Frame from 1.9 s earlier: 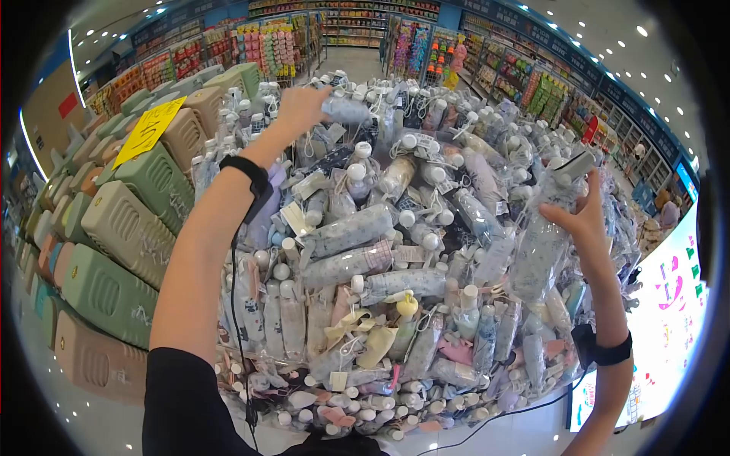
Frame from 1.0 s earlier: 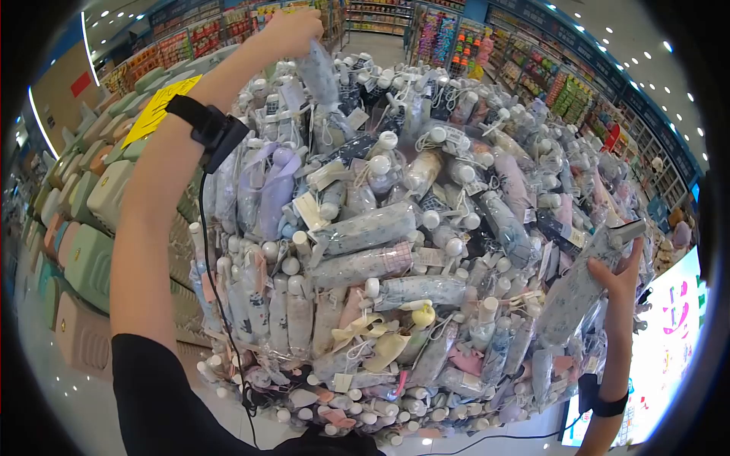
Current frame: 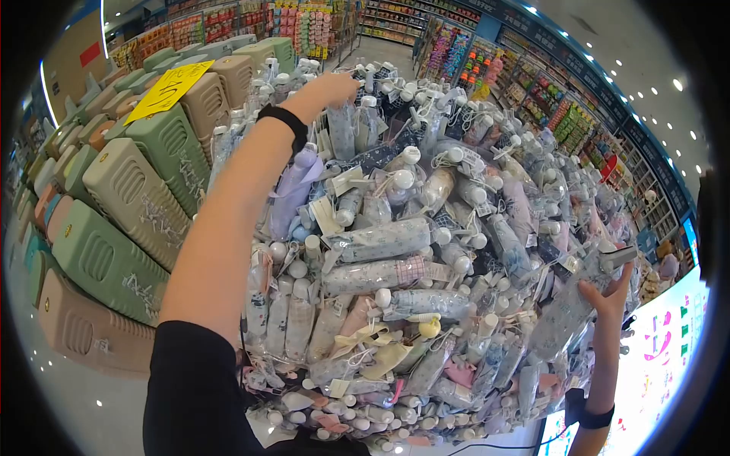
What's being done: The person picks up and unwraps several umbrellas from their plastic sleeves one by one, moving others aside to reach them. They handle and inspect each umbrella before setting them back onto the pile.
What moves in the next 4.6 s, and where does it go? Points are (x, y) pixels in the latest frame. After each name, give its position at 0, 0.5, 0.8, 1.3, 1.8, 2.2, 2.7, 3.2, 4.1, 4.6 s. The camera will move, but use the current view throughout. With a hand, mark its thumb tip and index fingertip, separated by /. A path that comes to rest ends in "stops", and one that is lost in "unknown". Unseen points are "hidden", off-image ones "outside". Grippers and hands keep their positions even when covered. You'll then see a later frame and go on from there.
gray floral umbrella in clear sleeve: (573, 306) (567, 308) (566, 308) (571, 318) (584, 297) (577, 288) (586, 299) (516, 110) (411, 102) (433, 113)
pale blue-gray patterned umbrella in clear sleeve: (341, 125) (336, 130) (351, 112) stops
navy patterned umbrella in clear sleeve: (367, 161) (367, 161) (375, 161) (374, 136) (422, 125) (431, 149) (427, 149) (427, 149) (422, 141) (428, 144)
left hand: (331, 107)/(346, 103) (345, 110)/(363, 101) (341, 193)/(342, 163) (394, 118)/(392, 92) (429, 113)/(417, 90) (442, 146)/(440, 121) (429, 134)/(420, 113) (417, 128)/(415, 121) (413, 130)/(426, 129) (392, 117)/(406, 114)
right hand: (585, 283)/(621, 248) (583, 284)/(614, 246) (581, 288)/(611, 250) (582, 295)/(615, 257) (596, 282)/(626, 250) (590, 269)/(616, 242) (597, 282)/(625, 253) (521, 90)/(555, 77) (416, 102)/(417, 81) (433, 114)/(437, 97)

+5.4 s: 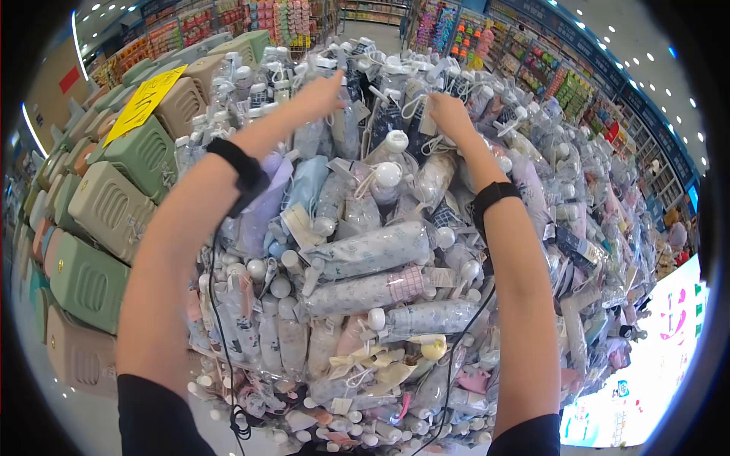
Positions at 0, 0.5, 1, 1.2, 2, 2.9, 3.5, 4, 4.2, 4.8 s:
pale blue-gray patterned umbrella in clear sleeve: (311, 125) (318, 116) (347, 79) (363, 84) (411, 72) (378, 24) (303, 90) (315, 113) (306, 114) (342, 117)
pale blue flower-print umbrella with white tag: (347, 129) (347, 129) (347, 129) (347, 129) (347, 129) (331, 130) (169, 73) (130, 139) (132, 148) (369, 85)
left hand: (343, 102)/(340, 77) (331, 108)/(297, 82) (359, 85)/(335, 68) (360, 101)/(349, 71) (314, 101)/(321, 84) (334, 133)/(333, 105) (156, 58)/(152, 42) (113, 121)/(114, 102) (116, 121)/(120, 107) (292, 181)/(294, 155)
right hand: (432, 109)/(428, 95) (432, 113)/(430, 91) (343, 71)/(360, 61) (347, 75)/(367, 76) (402, 56)/(415, 55) (380, 4)/(386, 7) (291, 86)/(307, 74) (313, 102)/(330, 100) (300, 99)/(317, 99) (345, 73)/(358, 72)

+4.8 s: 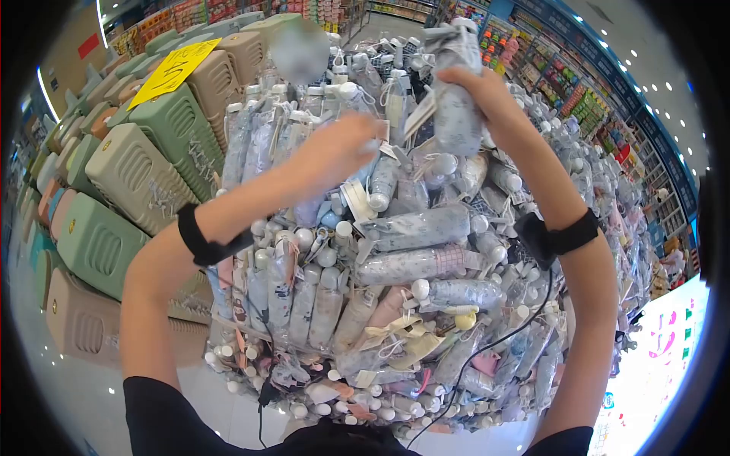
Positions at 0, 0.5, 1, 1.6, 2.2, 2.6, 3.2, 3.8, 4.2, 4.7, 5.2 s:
pale blue flower-print umbrella with white tag: (457, 91) (499, 127) (527, 170) (501, 182) (503, 200) (536, 217) (595, 287) (545, 325) (481, 307) (495, 329) (507, 323)
solid light blue umbrella: (361, 167) (361, 167) (361, 167) (361, 167) (367, 163) (357, 176) (362, 160) (299, 181) (340, 199) (402, 276) (501, 279)
left hand: (373, 157)/(379, 134) (350, 113)/(368, 92) (368, 88)/(373, 74) (343, 213)/(362, 184) (359, 168)/(371, 161) (367, 173)/(377, 141) (387, 168)/(376, 127) (307, 177)/(277, 128) (285, 191)/(287, 170) (347, 277)/(364, 270) (426, 265)/(432, 265)
right hand: (442, 77)/(444, 77) (495, 103)/(492, 106) (529, 147)/(521, 149) (504, 153)/(496, 156) (507, 175)/(499, 176) (552, 196)/(538, 194) (615, 269)/(604, 268) (564, 313)/(543, 308) (501, 300)/(483, 275) (520, 322)/(507, 278) (537, 319)/(526, 285)

